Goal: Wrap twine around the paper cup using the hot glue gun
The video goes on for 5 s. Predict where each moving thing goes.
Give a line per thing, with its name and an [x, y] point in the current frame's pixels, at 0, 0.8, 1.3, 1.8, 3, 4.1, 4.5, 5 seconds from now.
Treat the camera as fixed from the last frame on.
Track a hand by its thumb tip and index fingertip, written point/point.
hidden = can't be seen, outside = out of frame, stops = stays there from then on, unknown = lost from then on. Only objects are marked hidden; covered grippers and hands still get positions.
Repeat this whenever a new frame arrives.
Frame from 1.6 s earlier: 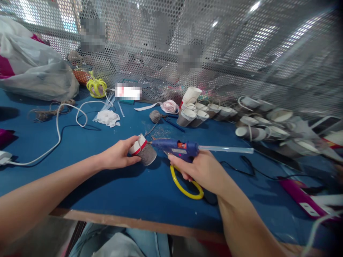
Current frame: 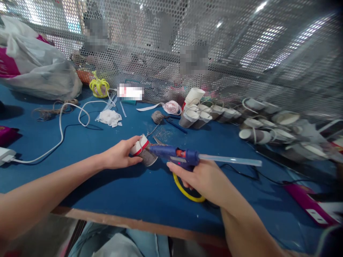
twine-wrapped paper cup: [145, 151] [145, 151] [145, 152] [147, 153] [152, 157] [152, 157] [152, 156] [150, 149]
blue hot glue gun: [180, 156] [185, 136] [183, 139] [190, 145] stops
left hand: [142, 160]/[145, 145] [142, 160]/[145, 144] [142, 161]/[144, 144] [142, 162]/[146, 147] [147, 166]/[151, 152] [147, 166]/[152, 152] [147, 165]/[152, 152] [145, 160]/[149, 146]
right hand: [169, 163]/[189, 182] [177, 144]/[181, 146] [179, 137]/[187, 146] [142, 129]/[140, 139] [159, 133]/[158, 138] [155, 136]/[157, 145] [152, 138]/[156, 148] [158, 134]/[151, 145]

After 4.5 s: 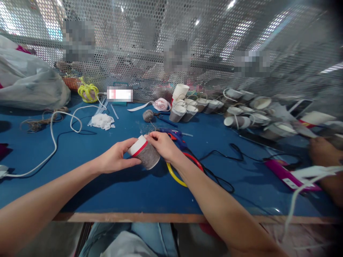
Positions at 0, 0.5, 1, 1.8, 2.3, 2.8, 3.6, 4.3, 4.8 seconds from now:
twine-wrapped paper cup: [146, 152] [143, 146] [138, 145] [144, 155] [144, 158] [144, 160] [137, 156] [136, 149] [136, 150]
blue hot glue gun: [178, 138] [178, 138] [178, 138] [178, 138] [178, 138] [178, 138] [173, 120] [160, 145] [160, 149]
small ball of brown twine: [148, 116] [148, 116] [148, 116] [148, 116] [148, 116] [143, 106] stops
left hand: [141, 161]/[145, 148] [139, 156]/[142, 143] [139, 150]/[139, 143] [142, 159]/[144, 155] [143, 163]/[145, 156] [143, 164]/[145, 157] [140, 146]/[139, 153] [135, 137]/[139, 144] [135, 138]/[139, 145]
right hand: [144, 136]/[149, 144] [148, 131]/[144, 142] [138, 156]/[138, 137] [142, 135]/[143, 140] [155, 122]/[156, 122] [153, 109]/[154, 108] [173, 129]/[172, 131] [158, 154]/[164, 160] [159, 157]/[159, 158]

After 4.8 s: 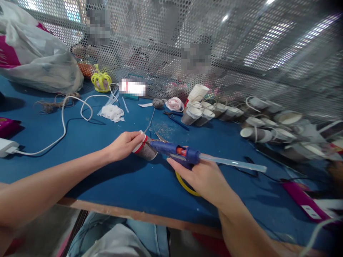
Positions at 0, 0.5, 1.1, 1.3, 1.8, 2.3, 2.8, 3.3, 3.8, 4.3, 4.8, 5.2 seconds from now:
blue hot glue gun: [180, 153] [179, 155] [179, 155] [178, 157] [182, 152] [183, 152] [186, 148] [184, 152] [185, 145] [186, 145] [183, 152] [179, 156]
right hand: [170, 159]/[169, 160] [174, 158]/[171, 160] [172, 158]/[170, 160] [173, 158]/[170, 161] [174, 157]/[170, 158] [175, 158]/[170, 159] [174, 154]/[183, 166] [175, 156]/[173, 158] [174, 151]/[184, 167] [175, 153]/[187, 169] [175, 158]/[172, 158] [171, 162]/[170, 161]

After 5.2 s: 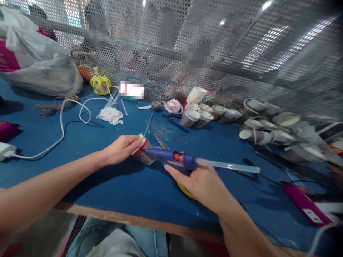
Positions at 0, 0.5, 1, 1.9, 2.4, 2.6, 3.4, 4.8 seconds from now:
twine-wrapped paper cup: [143, 151] [145, 151] [145, 150] [147, 152] [146, 151] [147, 153] [151, 155] [146, 141]
blue hot glue gun: [177, 159] [180, 146] [184, 134] [187, 143] stops
left hand: [144, 140]/[146, 148] [144, 141]/[144, 149] [144, 141]/[143, 150] [144, 144]/[137, 154] [144, 140]/[141, 148] [145, 143]/[141, 151] [145, 146]/[141, 156] [141, 134]/[146, 138]
right hand: [169, 165]/[168, 164] [170, 153]/[177, 167] [176, 142]/[180, 141] [145, 129]/[143, 137] [159, 129]/[157, 133] [159, 129]/[157, 133] [153, 133]/[152, 138] [145, 141]/[146, 133]

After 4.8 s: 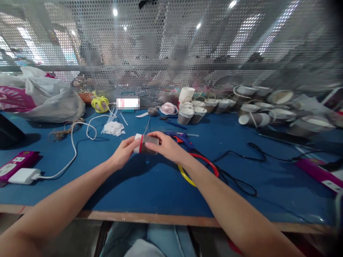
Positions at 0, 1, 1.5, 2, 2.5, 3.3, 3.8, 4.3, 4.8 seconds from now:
twine-wrapped paper cup: [146, 145] [152, 161] [145, 158] [143, 158] [144, 152] stops
blue hot glue gun: [181, 138] [181, 138] [179, 136] [181, 124] [171, 141] [167, 145] [167, 147] stops
left hand: [140, 139]/[146, 142] [152, 157]/[153, 157] [145, 145]/[147, 155] [145, 145]/[142, 156] [139, 140]/[139, 152] stops
right hand: [145, 145]/[145, 138] [178, 129]/[182, 133] [179, 138]/[179, 136] [174, 134]/[175, 136] [164, 151]/[173, 159] [164, 154]/[180, 168] [164, 157]/[165, 159] [165, 154]/[167, 165] [165, 155]/[168, 166]

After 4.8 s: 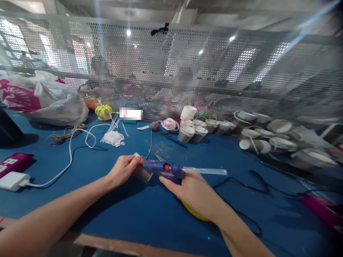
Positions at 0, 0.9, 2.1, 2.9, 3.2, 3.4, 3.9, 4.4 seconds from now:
blue hot glue gun: [167, 170] [169, 169] [171, 165] [172, 159] [170, 163] [167, 167] [166, 168] [170, 162]
right hand: [164, 176]/[166, 188] [164, 175]/[166, 184] [164, 171]/[178, 189] [166, 168]/[173, 177] [166, 172]/[176, 184] [165, 174]/[169, 181] [164, 176]/[168, 186] [167, 170]/[171, 175]

